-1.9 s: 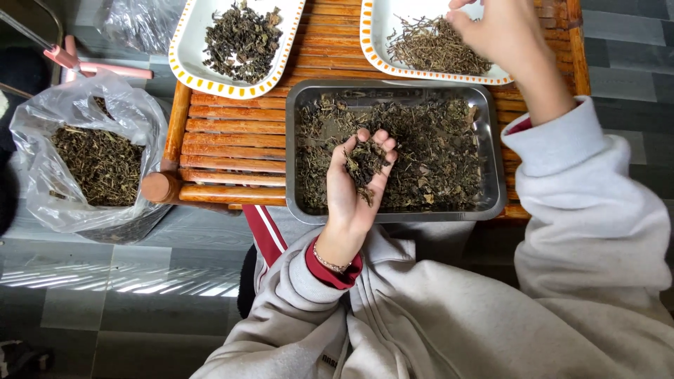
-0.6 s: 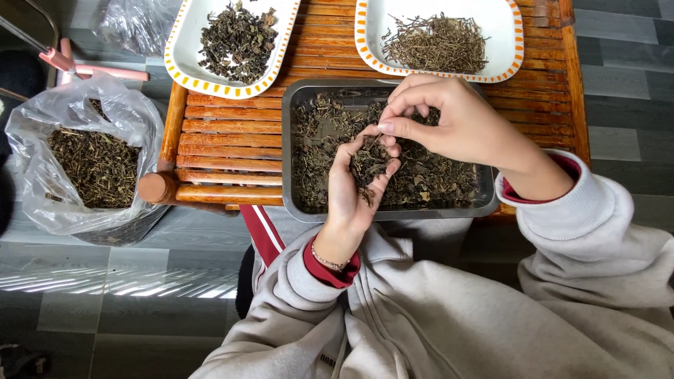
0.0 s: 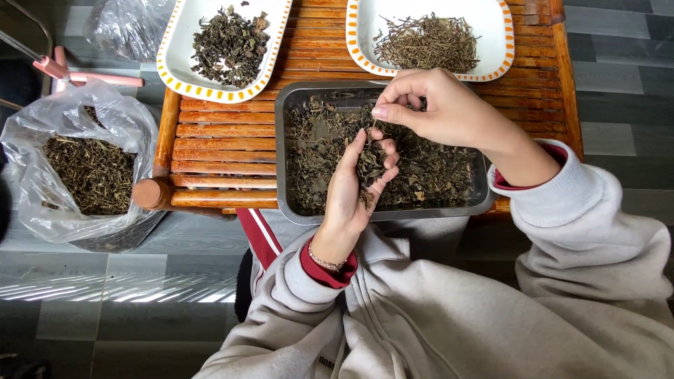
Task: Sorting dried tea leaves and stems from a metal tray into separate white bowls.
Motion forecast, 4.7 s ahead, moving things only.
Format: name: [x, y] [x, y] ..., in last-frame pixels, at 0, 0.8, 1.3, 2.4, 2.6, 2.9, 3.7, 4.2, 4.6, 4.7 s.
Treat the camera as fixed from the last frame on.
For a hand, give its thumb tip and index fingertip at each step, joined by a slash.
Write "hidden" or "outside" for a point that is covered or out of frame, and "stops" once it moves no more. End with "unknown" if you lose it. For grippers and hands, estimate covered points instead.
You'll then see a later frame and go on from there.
thin tea stem: [372, 123] [369, 120] hidden hidden [362, 134] [363, 133] stops
left hand: [364, 131]/[377, 136] [369, 130]/[378, 144] [361, 134]/[377, 132] [351, 134]/[362, 126] [354, 132]/[370, 134] [348, 132]/[366, 129] [354, 133]/[368, 138] [352, 139]/[372, 125] [357, 135]/[376, 132] [359, 135]/[374, 137]
right hand: [375, 114]/[375, 117] [366, 110]/[364, 125] [367, 129]/[372, 122] [368, 141]/[367, 136] [367, 133]/[369, 127] [372, 133]/[372, 130] [372, 123]/[375, 113] [374, 134]/[367, 132] [374, 129]/[371, 128] [375, 127]/[372, 125]

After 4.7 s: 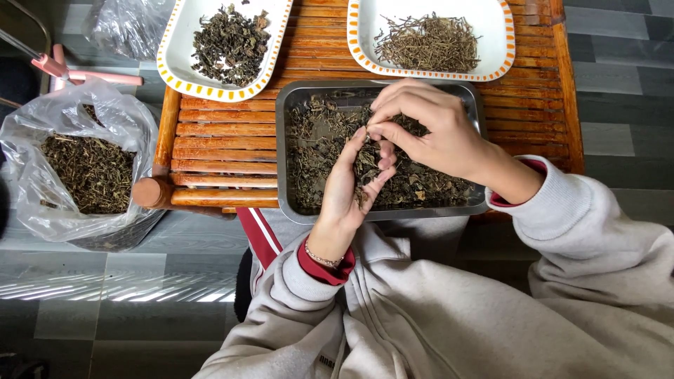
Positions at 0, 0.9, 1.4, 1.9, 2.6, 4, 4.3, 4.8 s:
handful of dried tea leaves: [366, 164] [376, 168] [372, 167] [371, 168] [345, 155] [357, 161] [352, 158] [350, 158]
thin tea stem: [368, 130] [379, 130] [379, 122] [374, 121] hidden hidden hidden hidden
thin tea stem: hidden hidden hidden hidden hidden [397, 131] [482, 5] hidden
left hand: [359, 133]/[374, 135] [379, 132]/[385, 147] [369, 132]/[379, 142] [374, 134]/[377, 147] [336, 126]/[338, 129] [347, 134]/[355, 135] [344, 128]/[348, 132] [341, 129]/[347, 131]
right hand: [375, 125]/[373, 123] [383, 125]/[380, 134] [377, 124]/[371, 134] [383, 113]/[374, 111] [419, 87]/[415, 66] [408, 123]/[411, 122] outside [364, 164]/[364, 157]

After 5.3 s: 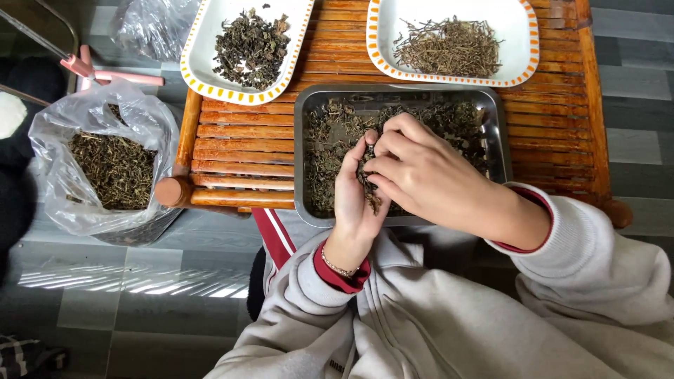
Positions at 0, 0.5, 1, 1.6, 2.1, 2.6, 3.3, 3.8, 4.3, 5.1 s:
handful of dried tea leaves: [365, 172] [363, 175] [367, 176] [365, 163] [361, 168] [365, 172] [381, 166] [383, 169] [373, 164] [374, 165]
left hand: [364, 140]/[370, 137] [358, 140]/[366, 137] [361, 140]/[369, 139] [350, 133]/[357, 144] [347, 135]/[359, 145] [350, 137]/[359, 143] [370, 131]/[390, 132] [374, 133]/[389, 144] [360, 132]/[371, 139] [367, 135]/[380, 132]
right hand: [373, 177]/[369, 168] [364, 175]/[365, 169] [371, 166]/[371, 159] [449, 35]/[442, 39] [360, 174]/[357, 165] [371, 161]/[368, 160] [383, 124]/[378, 126] [378, 137]/[374, 144] outside [377, 149]/[388, 141]

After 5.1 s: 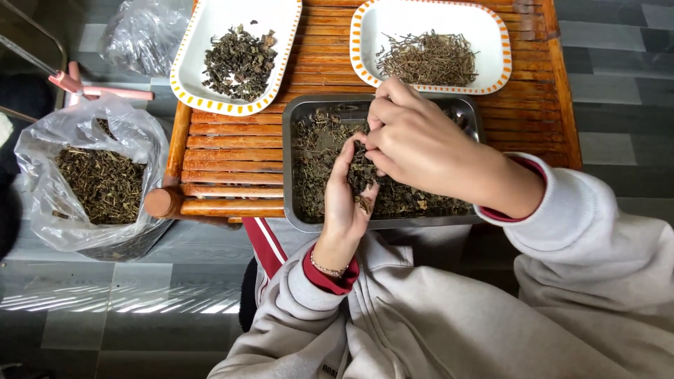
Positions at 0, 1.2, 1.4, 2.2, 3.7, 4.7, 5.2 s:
handful of dried tea leaves: [361, 172] [368, 169] [367, 171] [380, 175] [374, 180] [370, 180] [364, 171]
left hand: [353, 143]/[366, 139] [360, 141]/[374, 139] [365, 148]/[372, 144] [374, 145]/[379, 138] [384, 151]/[381, 160] [383, 153]/[383, 156] [369, 146]/[368, 151]
right hand: [363, 155]/[373, 148] [378, 143]/[385, 148] [389, 131]/[388, 129] [391, 141]/[390, 146] [385, 163]/[401, 149] [391, 147]/[394, 150] unknown

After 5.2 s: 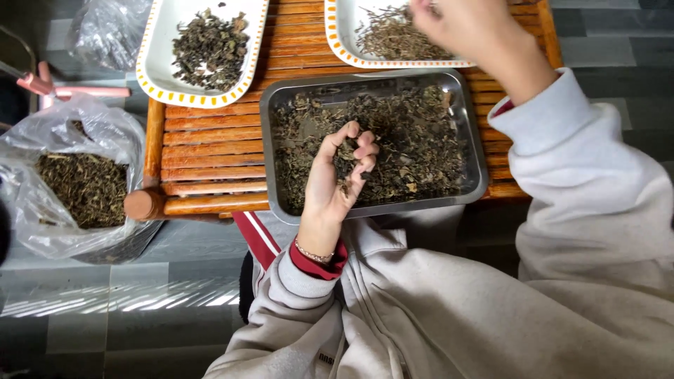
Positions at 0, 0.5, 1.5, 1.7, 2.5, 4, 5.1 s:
left hand: [350, 132]/[349, 137] [333, 128]/[335, 131] [329, 126]/[337, 125] [328, 126]/[336, 124] [330, 127]/[337, 127] [326, 126]/[329, 126] [329, 127]/[343, 113]

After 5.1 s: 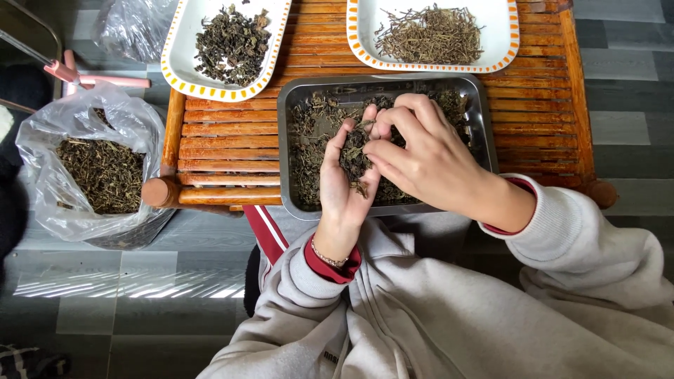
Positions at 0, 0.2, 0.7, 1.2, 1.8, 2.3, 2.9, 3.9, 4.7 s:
left hand: [346, 126]/[361, 113] [351, 129]/[357, 120] [356, 131]/[362, 122] [355, 130]/[360, 125] [353, 130]/[359, 131] [349, 129]/[357, 129] [353, 127]/[358, 121] stops
right hand: [370, 152]/[375, 147] [372, 150]/[375, 147] [373, 154]/[382, 148] [379, 146]/[377, 139] [418, 50]/[419, 45] [413, 62]/[415, 63] [372, 148]/[385, 146] [372, 161]/[374, 147] [377, 166]/[383, 151]

